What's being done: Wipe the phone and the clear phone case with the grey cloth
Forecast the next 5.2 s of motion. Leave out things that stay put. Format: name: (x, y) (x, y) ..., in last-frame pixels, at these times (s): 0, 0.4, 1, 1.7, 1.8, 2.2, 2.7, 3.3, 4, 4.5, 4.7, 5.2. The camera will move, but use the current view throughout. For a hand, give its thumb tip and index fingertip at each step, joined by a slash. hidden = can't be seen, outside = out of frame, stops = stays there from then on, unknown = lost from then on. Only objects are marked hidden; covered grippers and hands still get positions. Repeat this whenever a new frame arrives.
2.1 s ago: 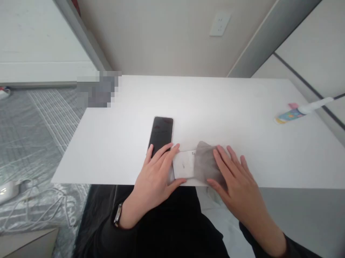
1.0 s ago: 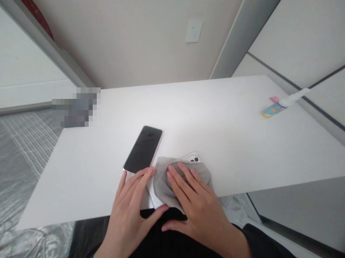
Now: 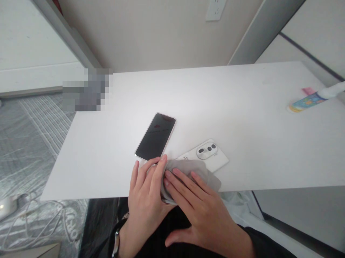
grey cloth: (186, 176) (188, 170) (210, 159) (206, 163) (190, 166) (182, 175) (205, 165) (210, 160) (210, 157) (186, 176) (197, 177) (186, 175)
white OPPO phone: (198, 165) (200, 164) (188, 171) (183, 176) (206, 160) (199, 164) (177, 183) (185, 181) (190, 179) (202, 165) stops
left hand: (184, 189)/(166, 157) (181, 186)/(168, 157) (183, 186)/(166, 159) (189, 187)/(173, 155) (187, 185)/(172, 155) (183, 183)/(173, 157) (195, 194)/(173, 157) (187, 193)/(174, 165) (190, 200)/(172, 167) (181, 189)/(167, 157) (178, 186)/(167, 155) (181, 187)/(166, 154)
right hand: (168, 243)/(170, 180) (178, 214)/(185, 160) (187, 195)/(202, 151) (183, 197)/(201, 150) (171, 225)/(182, 163) (170, 244)/(170, 188) (194, 199)/(205, 157) (219, 166)/(215, 142) (220, 164)/(216, 139) (177, 209)/(170, 180) (205, 204)/(196, 176) (168, 232)/(170, 177)

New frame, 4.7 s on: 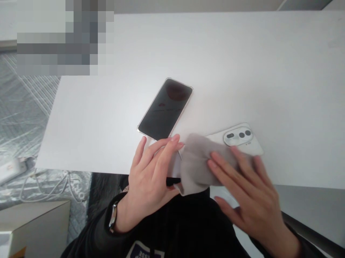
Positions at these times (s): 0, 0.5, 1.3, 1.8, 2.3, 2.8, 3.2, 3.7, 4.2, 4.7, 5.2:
grey cloth: (209, 162) (197, 157) (199, 162) (240, 143) (195, 160) (234, 139) (205, 165) (236, 146) (275, 145) outside outside
white OPPO phone: (224, 145) (221, 148) (211, 150) (194, 159) (212, 146) (192, 160) (212, 144) (188, 159) (206, 149) (209, 149) (225, 151)
left hand: (187, 169)/(179, 133) (189, 171)/(177, 131) (186, 170)/(178, 134) (193, 172)/(179, 137) (189, 171)/(179, 140) (191, 169)/(180, 139) (188, 168)/(182, 135) (190, 169)/(178, 135) (188, 168)/(180, 139) (185, 167)/(185, 143) (168, 143)/(160, 114)
right hand: (215, 191)/(210, 161) (171, 214)/(177, 158) (189, 196)/(189, 157) (206, 175)/(231, 132) (191, 187)/(193, 157) (198, 175)/(220, 131) (195, 191)/(206, 142) (194, 179)/(222, 135) (271, 153)/(301, 119) (242, 157)/(264, 117) (269, 161)/(247, 154)

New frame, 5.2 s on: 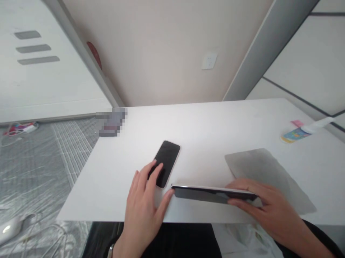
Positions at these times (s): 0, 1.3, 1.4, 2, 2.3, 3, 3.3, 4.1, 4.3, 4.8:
white OPPO phone: (213, 193) (153, 164) (154, 161) stops
pink-edged phone: (164, 163) (164, 192) (174, 191) (184, 194) (182, 202) (183, 214) (179, 196) (189, 210) (186, 206) (190, 216)
clear phone case: (164, 163) (165, 191) (175, 190) (183, 193) (182, 202) (181, 213) (178, 195) (187, 209) (186, 202) (212, 198)
left hand: (169, 188)/(163, 166) (153, 211)/(151, 174) (161, 210)/(168, 174) (169, 203)/(182, 171) (184, 218)/(185, 179) (180, 227)/(186, 185) (178, 204)/(177, 171) (182, 214)/(184, 175) (191, 233)/(184, 174) (195, 237)/(187, 188)
right hand: (229, 197)/(225, 194) (161, 140)/(160, 148) (179, 146)/(172, 159) (206, 184)/(190, 173) (203, 197)/(189, 187) (207, 208)/(191, 194) (211, 213)/(190, 180) (205, 221)/(190, 192) (208, 221)/(188, 189) (224, 222)/(200, 197)

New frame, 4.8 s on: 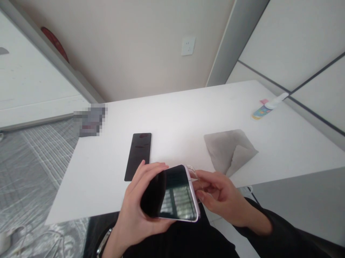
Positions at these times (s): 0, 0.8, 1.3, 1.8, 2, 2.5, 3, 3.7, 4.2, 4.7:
grey cloth: (230, 150) (230, 150) (229, 150) (230, 154) (230, 151) (172, 168) (173, 170) (176, 173) (172, 173) (187, 157)
pink-edged phone: (170, 193) (166, 124) (173, 123) (171, 125) stops
clear phone case: (191, 176) (185, 175) (187, 164) (187, 164) (187, 164) (179, 189) (189, 162) (186, 169) (188, 164) (182, 175)
left hand: (174, 209)/(166, 171) (172, 134)/(165, 117) (178, 131)/(177, 115) (191, 188)/(198, 166) (189, 201)/(186, 192) (187, 187)/(174, 173) (173, 196)/(164, 172) (178, 193)/(165, 172) (179, 194)/(165, 173) (185, 197)/(166, 173)
right hand: (196, 191)/(179, 176) (191, 155)/(184, 144) (217, 161)/(215, 142) (239, 175)/(237, 174) (242, 165)/(243, 171) (180, 191)/(173, 174) (180, 193)/(170, 184) (176, 205)/(173, 175) (174, 228)/(170, 181) (191, 189)/(187, 169)

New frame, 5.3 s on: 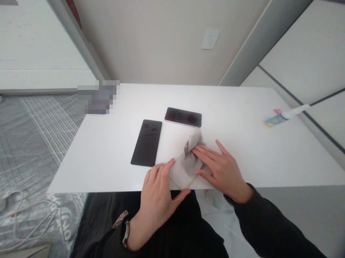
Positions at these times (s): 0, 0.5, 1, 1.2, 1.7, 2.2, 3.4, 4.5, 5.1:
grey cloth: (195, 152) (187, 162) (180, 167) (184, 165) (186, 161) (193, 155) (197, 151) (202, 153) (200, 150)
clear phone case: (185, 168) (191, 163) (197, 158) (197, 157) (200, 157) (186, 171) stops
left hand: (186, 185)/(173, 162) (188, 187)/(172, 162) (188, 189)/(173, 163) (188, 188)/(173, 163) (191, 190)/(174, 163) (192, 190)/(174, 164) stops
right hand: (184, 188)/(183, 160) (189, 198)/(183, 166) (187, 216)/(178, 172) (187, 218)/(181, 170) (186, 217)/(181, 170) (193, 182)/(187, 161) (192, 195)/(186, 165) (199, 190)/(192, 174) (195, 197)/(188, 168)

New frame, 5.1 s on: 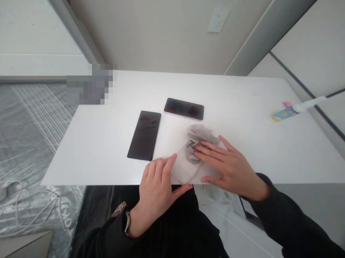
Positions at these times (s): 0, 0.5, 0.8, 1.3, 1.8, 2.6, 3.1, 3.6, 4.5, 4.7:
grey cloth: (201, 143) (189, 158) (201, 145) (189, 153) (183, 152) (190, 156) (188, 160) (187, 166) (190, 156) (188, 155)
clear phone case: (187, 163) (199, 147) (189, 160) (193, 154) (197, 147) (198, 147) (199, 146) (200, 148) (201, 141) hidden
left hand: (193, 184)/(174, 156) (192, 183)/(174, 156) (193, 182)/(174, 156) (192, 182)/(174, 157) (192, 183)/(174, 156) (193, 184)/(174, 158) (191, 183)/(173, 158) (192, 185)/(175, 158) (187, 180)/(178, 168) (180, 175)/(177, 166)
right hand: (193, 192)/(186, 162) (195, 203)/(182, 171) (189, 181)/(184, 153) (184, 202)/(177, 165) (190, 222)/(176, 172) (183, 194)/(179, 161) (187, 204)/(180, 166) (193, 194)/(185, 171) (184, 186)/(182, 152) (177, 187)/(181, 159)

